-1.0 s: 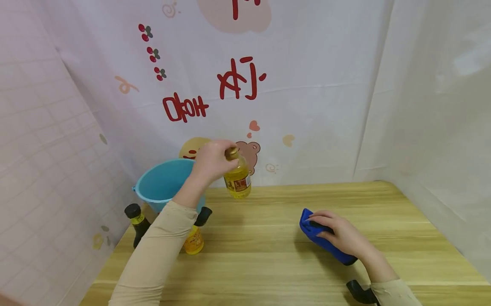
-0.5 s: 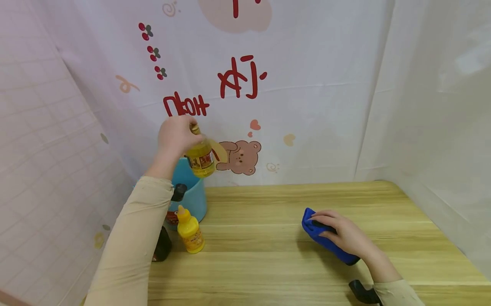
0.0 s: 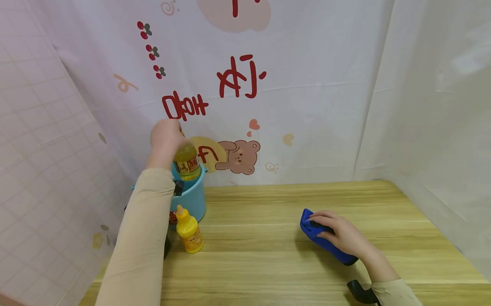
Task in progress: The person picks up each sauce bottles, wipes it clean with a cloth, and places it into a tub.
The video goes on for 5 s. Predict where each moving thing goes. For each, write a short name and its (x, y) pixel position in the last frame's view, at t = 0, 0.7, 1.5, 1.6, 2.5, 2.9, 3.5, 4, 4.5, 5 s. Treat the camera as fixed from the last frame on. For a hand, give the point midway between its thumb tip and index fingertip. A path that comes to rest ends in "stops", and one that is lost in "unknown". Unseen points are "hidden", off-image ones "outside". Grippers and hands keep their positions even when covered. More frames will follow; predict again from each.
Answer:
clear bottle of yellow oil with gold cap: (186, 159) (192, 174) (194, 181) (194, 181) (190, 184) stops
left hand: (185, 141) (187, 165) (189, 174) (189, 175) (189, 175) (192, 165) (208, 169) (197, 183) (188, 199) (187, 211)

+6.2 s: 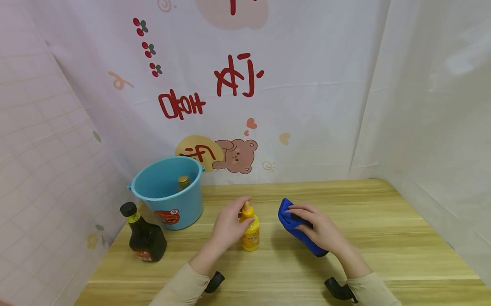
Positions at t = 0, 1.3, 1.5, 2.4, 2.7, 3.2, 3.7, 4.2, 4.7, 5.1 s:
yellow squeeze bottle: (250, 229) (267, 228) stops
blue cloth: (298, 229) (296, 235) (298, 237) (301, 238) (300, 226) (295, 224) (296, 231) (299, 234) (299, 243) (298, 248)
left hand: (254, 210) (271, 211) stops
right hand: (293, 221) (288, 232) (288, 234) (292, 233) (294, 219) (289, 218) (289, 225) (290, 228) (289, 237) (287, 243)

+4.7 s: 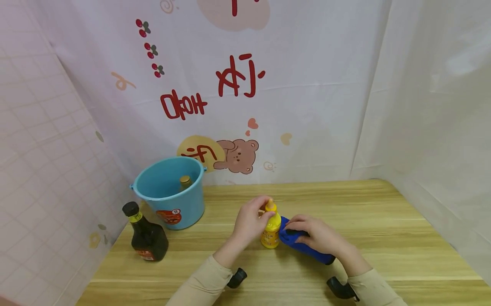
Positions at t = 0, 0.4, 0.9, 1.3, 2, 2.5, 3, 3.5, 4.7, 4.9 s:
blue cloth: (301, 242) (300, 247) (302, 245) (302, 224) (297, 228) (302, 233) (301, 243) (302, 246) (300, 229) (302, 232)
right hand: (291, 237) (289, 243) (291, 239) (295, 218) (290, 222) (294, 228) (291, 238) (291, 241) (293, 224) (294, 227)

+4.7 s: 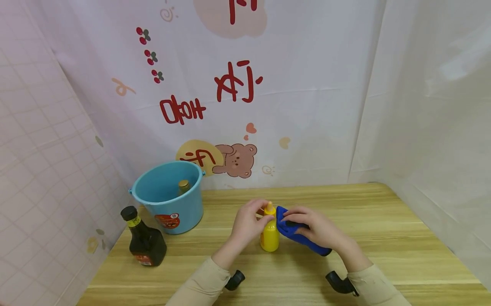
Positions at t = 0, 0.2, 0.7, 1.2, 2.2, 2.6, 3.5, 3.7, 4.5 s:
yellow squeeze bottle: (269, 230) (270, 230) (270, 230) (270, 230) (234, 198) (199, 176) (162, 176) (166, 179) (172, 191)
blue cloth: (298, 233) (300, 236) (301, 242) (300, 249) (302, 246) (306, 239) (309, 239) stops
left hand: (274, 212) (274, 212) (274, 213) (275, 214) (231, 182) (193, 156) (153, 157) (155, 162) (160, 175)
right hand: (290, 228) (292, 231) (291, 236) (290, 244) (292, 241) (297, 232) stops

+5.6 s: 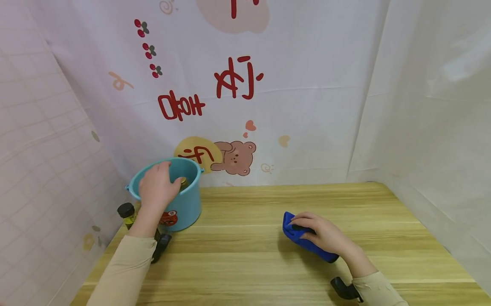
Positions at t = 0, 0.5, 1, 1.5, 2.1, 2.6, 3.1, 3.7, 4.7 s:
dark sauce bottle with black cap: (144, 236) (144, 236) (144, 236) (146, 237) (155, 236) (207, 222) (244, 220) (266, 221) (264, 220)
blue cloth: (305, 239) (304, 235) (305, 231) (304, 232) (303, 231) (301, 231) (300, 230) (298, 229) (285, 217)
left hand: (174, 171) (148, 187) (129, 206) (129, 213) (140, 210) (199, 194) (243, 191) (267, 193) (268, 190)
right hand: (297, 233) (298, 229) (299, 223) (298, 223) (298, 223) (295, 222) (295, 222) (293, 221) (280, 207)

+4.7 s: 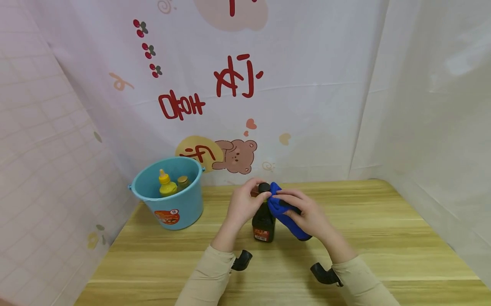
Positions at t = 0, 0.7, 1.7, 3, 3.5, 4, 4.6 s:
blue cloth: (286, 215) (294, 230) (294, 244) (294, 232) (294, 238) (295, 244) (304, 228)
right hand: (281, 205) (285, 224) (284, 241) (285, 228) (285, 233) (283, 241) (296, 221)

